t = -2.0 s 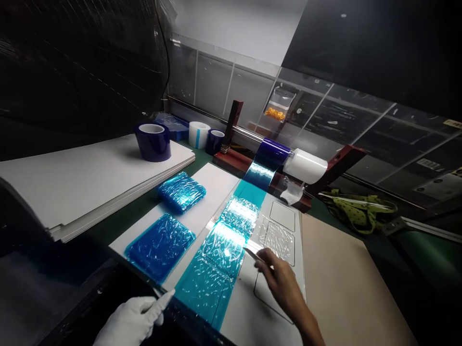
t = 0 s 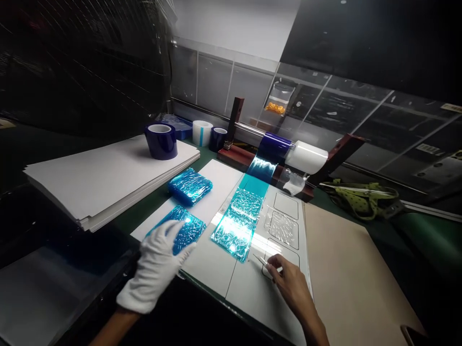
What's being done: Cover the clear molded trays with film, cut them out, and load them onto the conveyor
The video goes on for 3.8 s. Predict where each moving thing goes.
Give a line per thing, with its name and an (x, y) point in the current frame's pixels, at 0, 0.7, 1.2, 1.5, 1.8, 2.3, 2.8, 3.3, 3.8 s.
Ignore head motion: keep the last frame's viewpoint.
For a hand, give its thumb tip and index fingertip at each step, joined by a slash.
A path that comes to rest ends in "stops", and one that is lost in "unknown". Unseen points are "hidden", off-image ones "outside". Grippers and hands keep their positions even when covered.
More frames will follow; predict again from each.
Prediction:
slim metal utility knife: (267, 266) (273, 242) (244, 202) (246, 206) (260, 244) (269, 257) (273, 254) (284, 246) (303, 254)
blue film-covered tray: (233, 235) (232, 234) (228, 236) (226, 246) (230, 264) (185, 234) (180, 234) (173, 229) (173, 229)
left hand: (194, 242)/(182, 220) (221, 230)/(236, 227) (211, 233)/(228, 228) (202, 243)/(224, 237) (217, 280)/(212, 237) (183, 223)/(179, 220) (177, 217)/(171, 211) (250, 225)/(249, 203) (287, 253)/(290, 229)
right hand: (268, 263)/(266, 268) (267, 239)/(266, 243) (238, 200)/(239, 198) (241, 205)/(241, 206) (246, 252)/(252, 240) (259, 258)/(261, 256) (275, 258)/(267, 254) (286, 244)/(284, 246) (307, 254)/(305, 256)

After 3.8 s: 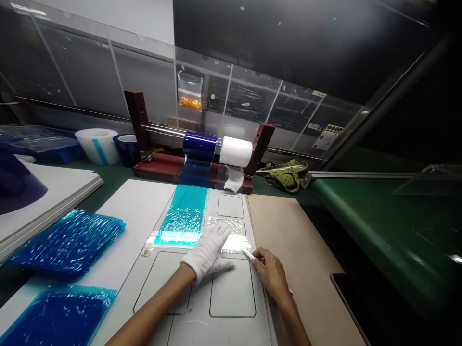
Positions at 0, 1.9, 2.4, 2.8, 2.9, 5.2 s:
slim metal utility knife: (252, 258) (310, 284) stops
clear tray with wrinkled film: (226, 234) hidden hidden hidden hidden outside
clear molded tray: hidden (455, 248) (429, 120) hidden hidden outside
right hand: (254, 259)/(253, 261) outside outside unknown

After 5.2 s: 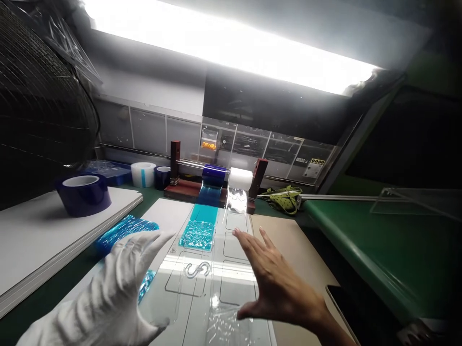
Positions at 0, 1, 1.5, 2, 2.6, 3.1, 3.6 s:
clear molded tray: (167, 284) (193, 305) (214, 277) (212, 290) outside outside outside
clear molded tray: (235, 274) (252, 307) (271, 242) stops
right hand: (239, 324)/(236, 230) outside/(256, 254) (266, 260)/(279, 225) (275, 254)/(276, 250) outside outside outside

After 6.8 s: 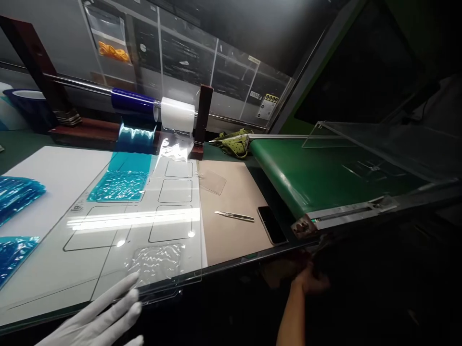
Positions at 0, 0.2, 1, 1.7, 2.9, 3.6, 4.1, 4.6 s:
clear molded tray: hidden hidden (159, 244) (160, 228) (169, 228) stops
clear molded tray: (212, 182) (212, 182) (212, 182) (212, 182) (210, 177) (169, 259) (163, 258) (172, 257)
right hand: (314, 255)/(324, 253) (282, 268)/(300, 257) (160, 261)/(159, 205) (172, 234)/(162, 197) (197, 161)/(197, 168) (181, 226)/(172, 235) (155, 245)/(158, 258) (158, 242)/(162, 258)

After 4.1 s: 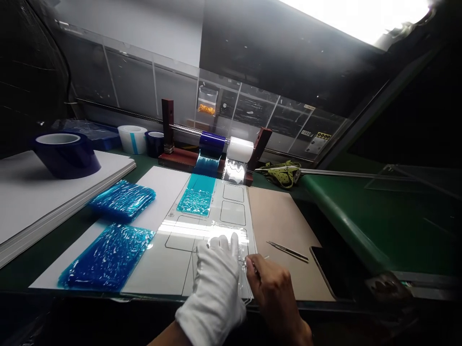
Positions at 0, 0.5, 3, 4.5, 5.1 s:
slim metal utility knife: (287, 251) (287, 251) (263, 300) (274, 308) (310, 295)
clear molded tray: (235, 274) (241, 275) hidden (259, 310) (253, 286)
left hand: (230, 287)/(227, 242) (244, 298)/(237, 240) unknown
right hand: (250, 261)/(246, 273) (254, 260)/(251, 274) outside/(266, 321) outside/(276, 331) (298, 312)/(294, 290)

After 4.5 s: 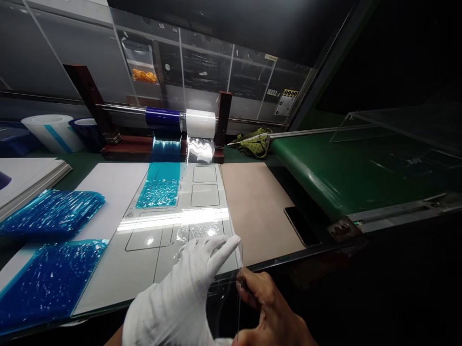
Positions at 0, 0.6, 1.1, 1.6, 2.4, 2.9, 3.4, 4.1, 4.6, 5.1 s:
slim metal utility knife: (240, 282) (277, 257) (276, 233) (276, 233) (276, 233) (276, 233) (276, 233) (276, 233) (276, 233) (268, 223)
blue film-covered tray: (158, 193) (158, 193) (158, 193) (158, 193) (158, 193) (158, 193) (157, 196) (116, 284) (123, 287) (126, 277)
blue film roll with strip: (163, 119) (163, 119) (163, 119) (163, 119) (163, 119) (163, 119) (158, 118) (107, 120) (119, 126) (144, 125)
clear molded tray: (224, 290) (222, 266) (204, 232) (202, 219) (203, 195) stops
left hand: outside/(240, 238) (228, 294)/(223, 221) (214, 242)/(189, 201) (207, 231)/(175, 198) unknown
right hand: outside/(240, 305) (259, 283)/(262, 257) (228, 261)/(250, 218) (207, 244)/(215, 204) (213, 207)/(203, 172) (213, 217)/(209, 190) (199, 196)/(197, 195) (123, 301)/(148, 310) (144, 327)/(155, 331) (266, 221)/(270, 225)

